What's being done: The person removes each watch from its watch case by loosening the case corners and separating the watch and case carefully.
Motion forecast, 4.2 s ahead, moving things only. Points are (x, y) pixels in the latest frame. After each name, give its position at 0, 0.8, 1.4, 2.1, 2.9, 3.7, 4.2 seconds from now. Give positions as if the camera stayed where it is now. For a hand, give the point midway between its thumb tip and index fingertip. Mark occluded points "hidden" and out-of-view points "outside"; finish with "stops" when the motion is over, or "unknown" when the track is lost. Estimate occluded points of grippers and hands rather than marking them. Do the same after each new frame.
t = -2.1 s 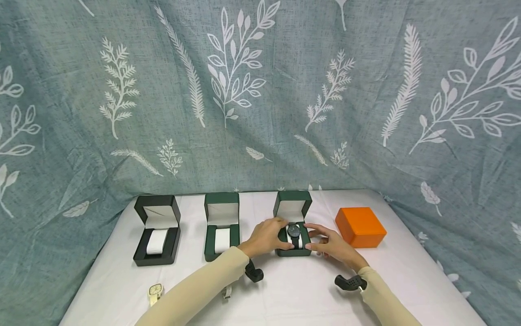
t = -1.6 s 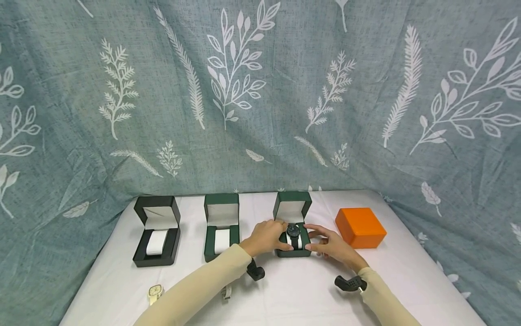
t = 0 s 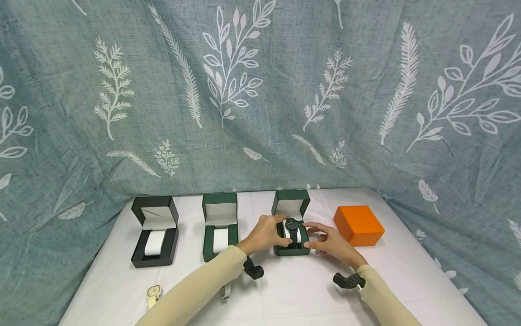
right hand: (308, 232) (301, 226) stops

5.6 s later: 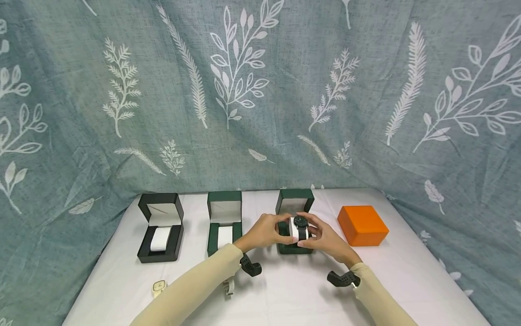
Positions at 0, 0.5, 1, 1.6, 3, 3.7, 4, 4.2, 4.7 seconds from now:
black wristwatch: (301, 225) (302, 227) (303, 227) (310, 230) (311, 241) (308, 253) (306, 260) (305, 264) (303, 269)
right hand: (303, 225) (302, 228) (303, 228) (311, 227) (311, 239) (308, 251) (307, 256) (306, 259) (306, 263)

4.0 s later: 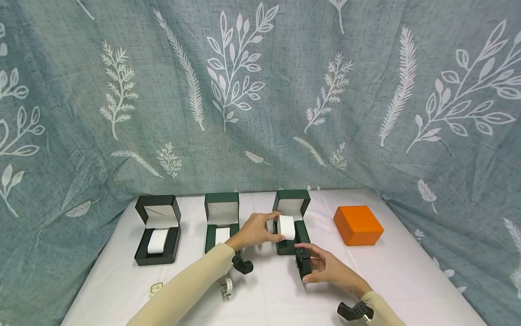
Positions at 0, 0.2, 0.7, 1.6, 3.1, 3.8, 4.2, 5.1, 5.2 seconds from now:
black wristwatch: (303, 260) (302, 264) (300, 269) (299, 276) stops
right hand: (304, 256) (303, 259) (303, 263) (301, 265) (302, 263) (311, 248) (311, 242) (309, 235) (308, 235)

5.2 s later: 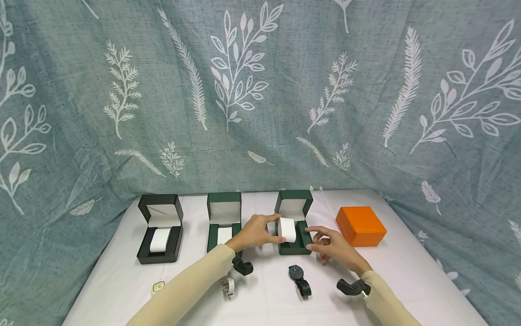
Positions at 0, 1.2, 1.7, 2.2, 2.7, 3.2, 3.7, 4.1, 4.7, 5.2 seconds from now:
white watch cushion: (287, 230) (288, 230) (289, 230) (293, 230) (296, 231) (297, 233) stops

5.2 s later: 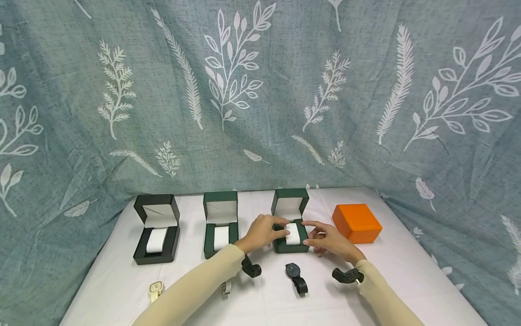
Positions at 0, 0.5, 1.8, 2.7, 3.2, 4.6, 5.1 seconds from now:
left hand: (294, 224) (302, 225) (329, 230) (333, 232) (336, 230) (344, 225) (346, 225)
right hand: (307, 231) (317, 231) (358, 221) (373, 218) stops

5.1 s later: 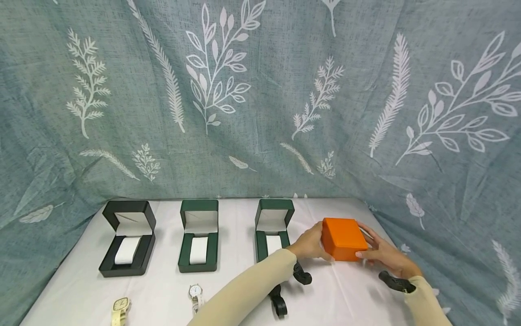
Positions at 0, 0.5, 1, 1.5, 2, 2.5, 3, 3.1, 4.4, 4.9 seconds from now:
left hand: (334, 238) (333, 241) (331, 243) (329, 247) (327, 248) stops
right hand: (359, 234) (359, 238) (356, 240) (356, 241) (354, 241) (352, 237) (353, 231) (353, 231) (353, 213) (353, 212)

